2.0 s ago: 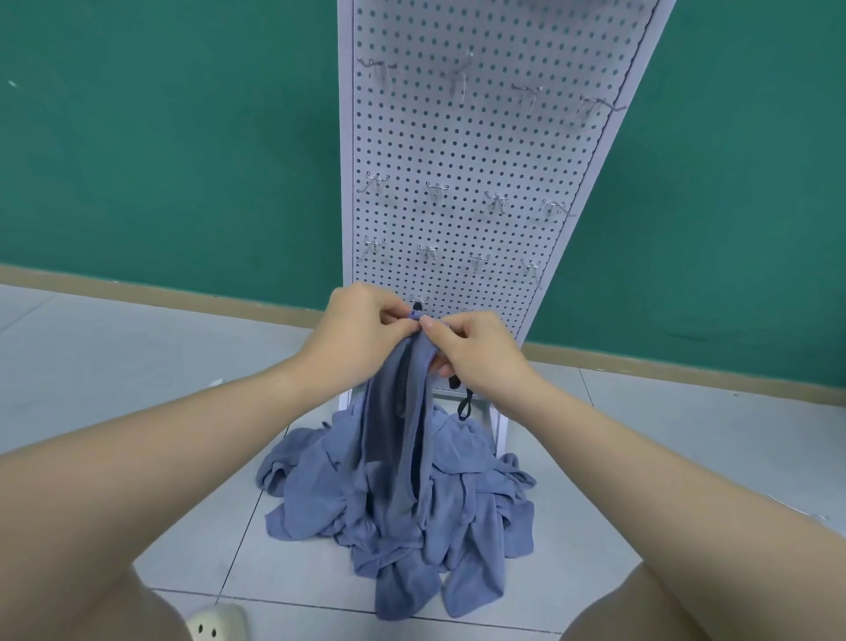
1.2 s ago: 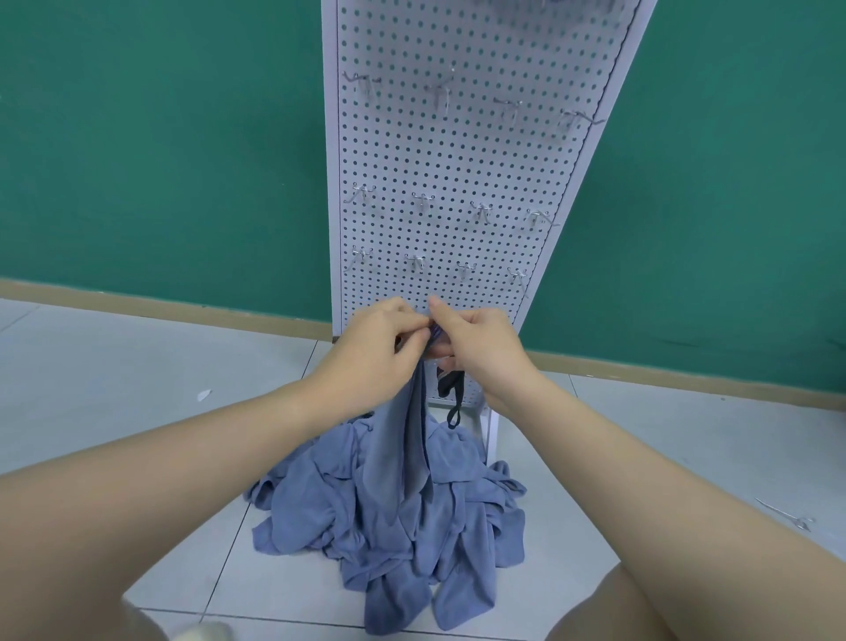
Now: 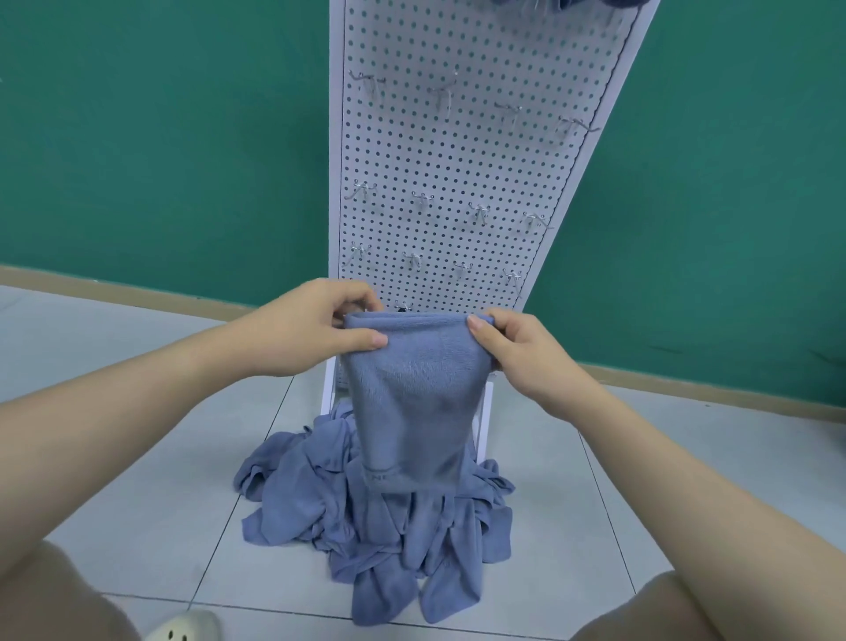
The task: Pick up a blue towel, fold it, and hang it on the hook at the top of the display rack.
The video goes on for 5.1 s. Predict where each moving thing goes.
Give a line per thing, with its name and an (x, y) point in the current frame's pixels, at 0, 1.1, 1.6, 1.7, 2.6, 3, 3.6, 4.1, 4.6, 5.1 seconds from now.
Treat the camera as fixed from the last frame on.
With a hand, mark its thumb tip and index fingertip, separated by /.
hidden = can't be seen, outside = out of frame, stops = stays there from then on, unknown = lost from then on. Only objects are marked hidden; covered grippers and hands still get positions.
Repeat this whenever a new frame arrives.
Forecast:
blue towel: (415, 397) (449, 391) (445, 403) (436, 408) (434, 393) (419, 405) (401, 384) (428, 368) (404, 386) (399, 391)
left hand: (384, 337)/(377, 332) (413, 356)/(355, 361) (382, 361)/(362, 376) (387, 346)/(359, 365) (390, 296)/(383, 310) (425, 346)/(430, 321) (409, 305)/(384, 320) (422, 304)/(429, 309) (425, 297)/(435, 311) (411, 321)/(418, 308)
right hand: (468, 317)/(474, 351) (479, 293)/(488, 331) (487, 303)/(494, 337) (482, 305)/(482, 338) (482, 270)/(483, 325) (451, 307)/(436, 318) (440, 296)/(442, 334) (444, 306)/(463, 340) (435, 304)/(447, 338) (416, 300)/(408, 326)

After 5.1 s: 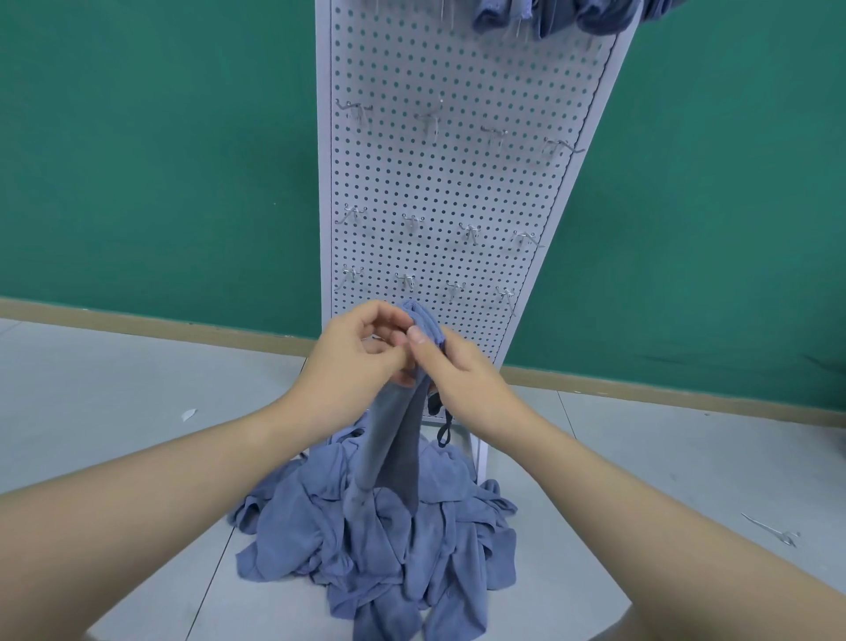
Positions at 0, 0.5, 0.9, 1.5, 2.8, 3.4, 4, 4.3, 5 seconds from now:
blue towel: (394, 420) (398, 422) (391, 410) (415, 379) (461, 337) (446, 333) (426, 369) (395, 376) (372, 369)
left hand: (404, 348)/(411, 334) (396, 329)/(406, 326) (408, 316)/(408, 324) (438, 373)/(430, 360) (397, 416)/(399, 405) (432, 375)/(428, 340) (420, 375)/(426, 364) (426, 352)/(437, 340) (393, 336)/(403, 329)
right hand: (408, 327)/(401, 353) (414, 325)/(388, 330) (419, 297)/(404, 311) (425, 290)/(416, 296) (562, 231)/(545, 251) (491, 246)/(474, 260) (504, 326)/(500, 337) (481, 358)/(507, 301) (426, 351)/(403, 286)

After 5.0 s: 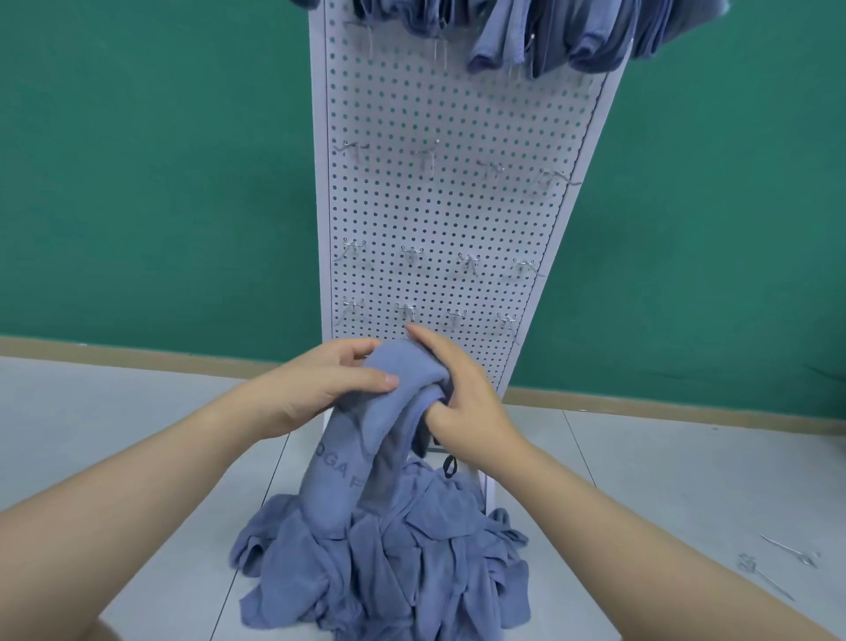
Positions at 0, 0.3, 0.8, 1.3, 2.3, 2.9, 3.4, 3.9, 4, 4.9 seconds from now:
blue towel: (377, 416) (420, 398) (400, 349) (357, 161) (355, 36) (363, 58) (354, 52) (347, 99) (348, 103) (337, 112)
left hand: (398, 384)/(407, 372) (403, 387)/(413, 342) (376, 357)/(391, 320) (310, 134)/(326, 78) (305, 2)/(308, 13) (327, 14)/(327, 25) outside (318, 66)/(327, 65) (316, 89)/(317, 93) (351, 472)/(350, 465)
right hand: (431, 394)/(405, 328) (441, 367)/(424, 322) (408, 336)/(390, 304) (364, 95)/(334, 73) outside/(372, 12) (372, 17)/(375, 20) outside/(370, 18) (367, 82)/(369, 94) (364, 93)/(365, 114) (425, 454)/(419, 443)

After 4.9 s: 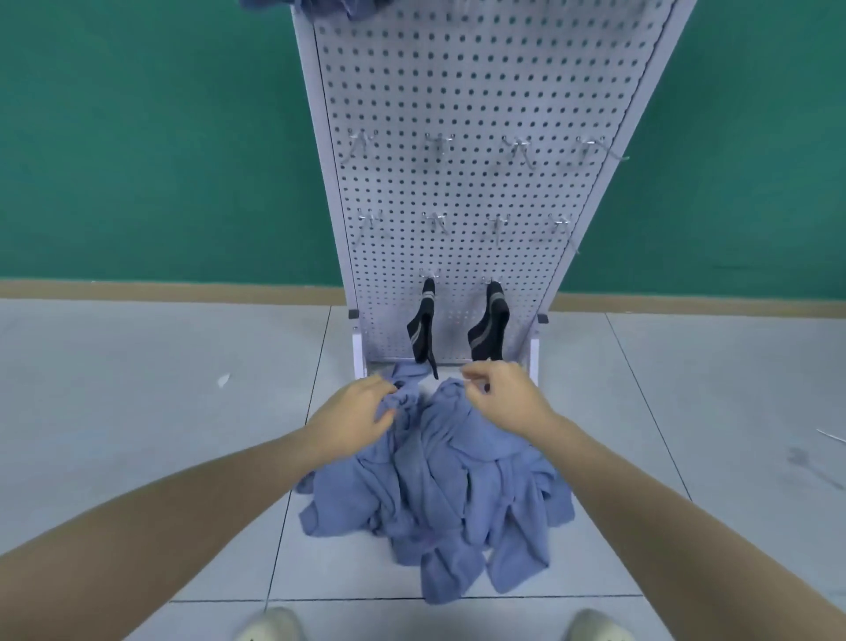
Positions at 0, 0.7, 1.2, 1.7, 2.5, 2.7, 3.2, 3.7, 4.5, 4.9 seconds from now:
blue towel: (443, 416) (459, 419) (486, 346) (454, 443) (406, 430) (389, 430) (388, 443) (392, 451) (434, 519) (429, 449)
left hand: (391, 407)/(388, 397) (429, 411)/(424, 411) (423, 273)/(410, 287) (378, 277)/(364, 301) (393, 271)/(386, 290) (375, 268)/(374, 284) (378, 283)/(381, 290) (356, 319)/(358, 312) (433, 413)/(414, 386) (392, 407)/(364, 415)
right hand: (470, 386)/(461, 373) (509, 407)/(497, 418) (563, 290)/(572, 312) (543, 293)/(575, 313) (419, 367)/(406, 366) (440, 340)/(435, 367) (411, 372)/(424, 397) (447, 322)/(445, 341) (468, 325)/(472, 347) (466, 391)/(487, 406)

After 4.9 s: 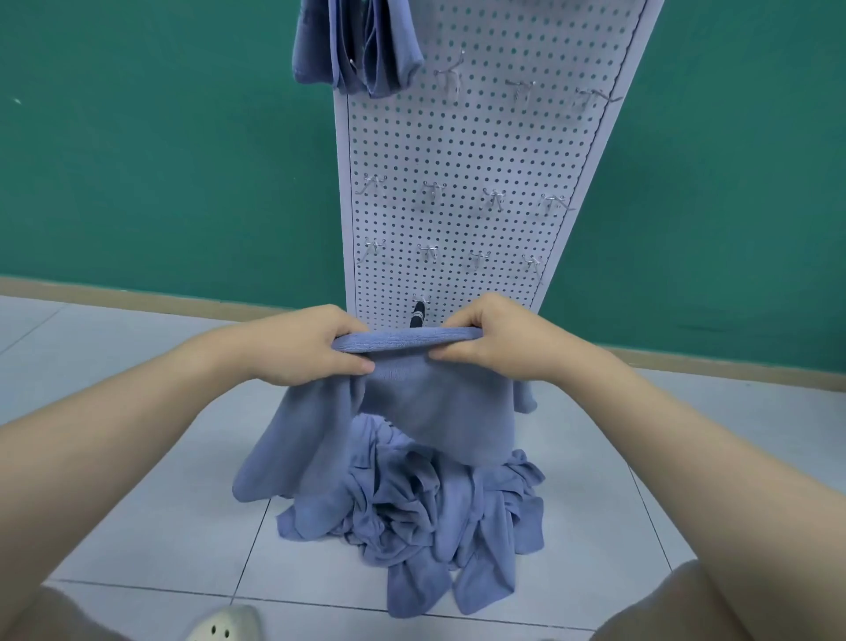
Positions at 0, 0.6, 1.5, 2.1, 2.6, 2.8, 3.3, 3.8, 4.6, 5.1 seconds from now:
blue towel: (397, 394) (396, 419) (407, 421) (413, 382) (417, 380) (407, 387) (404, 379) (410, 374) (385, 348) (391, 355)
left hand: (373, 368)/(349, 371) (380, 387)/(367, 372) (372, 388)/(372, 374) (387, 346)/(381, 409) (388, 342)/(395, 353) (382, 328)/(392, 330) (333, 282)/(346, 292) (301, 289)/(318, 289) (278, 268)/(291, 278) (290, 261)/(302, 264)
right hand: (430, 356)/(445, 365) (409, 364)/(421, 364) (397, 395)/(412, 392) (426, 314)/(423, 323) (430, 313)/(425, 323) (419, 315)/(421, 327) (450, 303)/(471, 337) (460, 292)/(504, 328) (501, 291)/(489, 314) (499, 284)/(490, 294)

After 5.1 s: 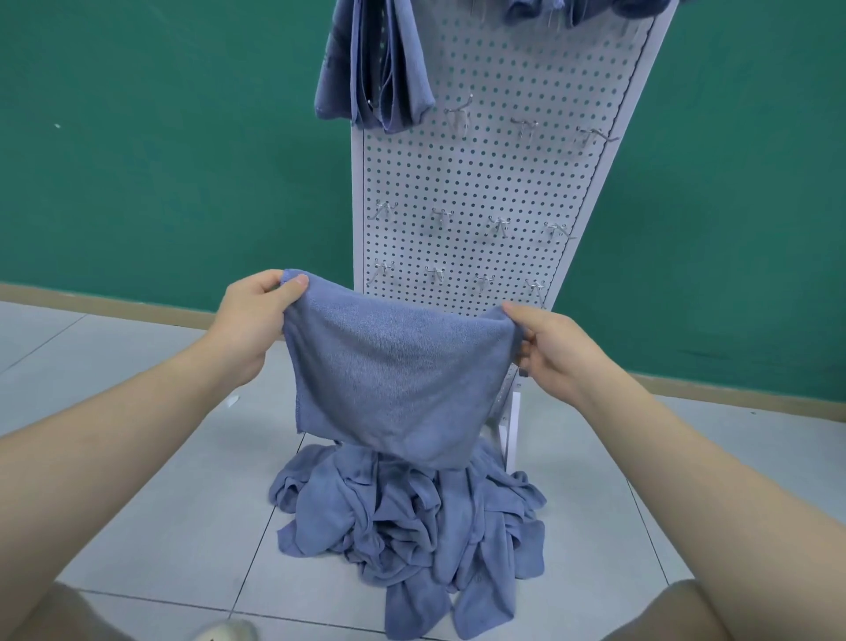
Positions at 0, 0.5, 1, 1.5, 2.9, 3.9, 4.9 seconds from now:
blue towel: (397, 373) (417, 353) (412, 349) (407, 339) (401, 362) (391, 383) (411, 391)
left hand: (305, 282)/(316, 284) (318, 290)/(329, 294) (309, 271)/(314, 286) (311, 265)/(312, 256) (302, 287)/(303, 295) (308, 300)/(296, 311) (418, 304)/(421, 308)
right hand: (502, 307)/(493, 317) (535, 290)/(529, 296) (541, 286)/(533, 291) (548, 279)/(535, 289) (533, 315)/(528, 323) (492, 334)/(494, 354) (436, 301)/(433, 334)

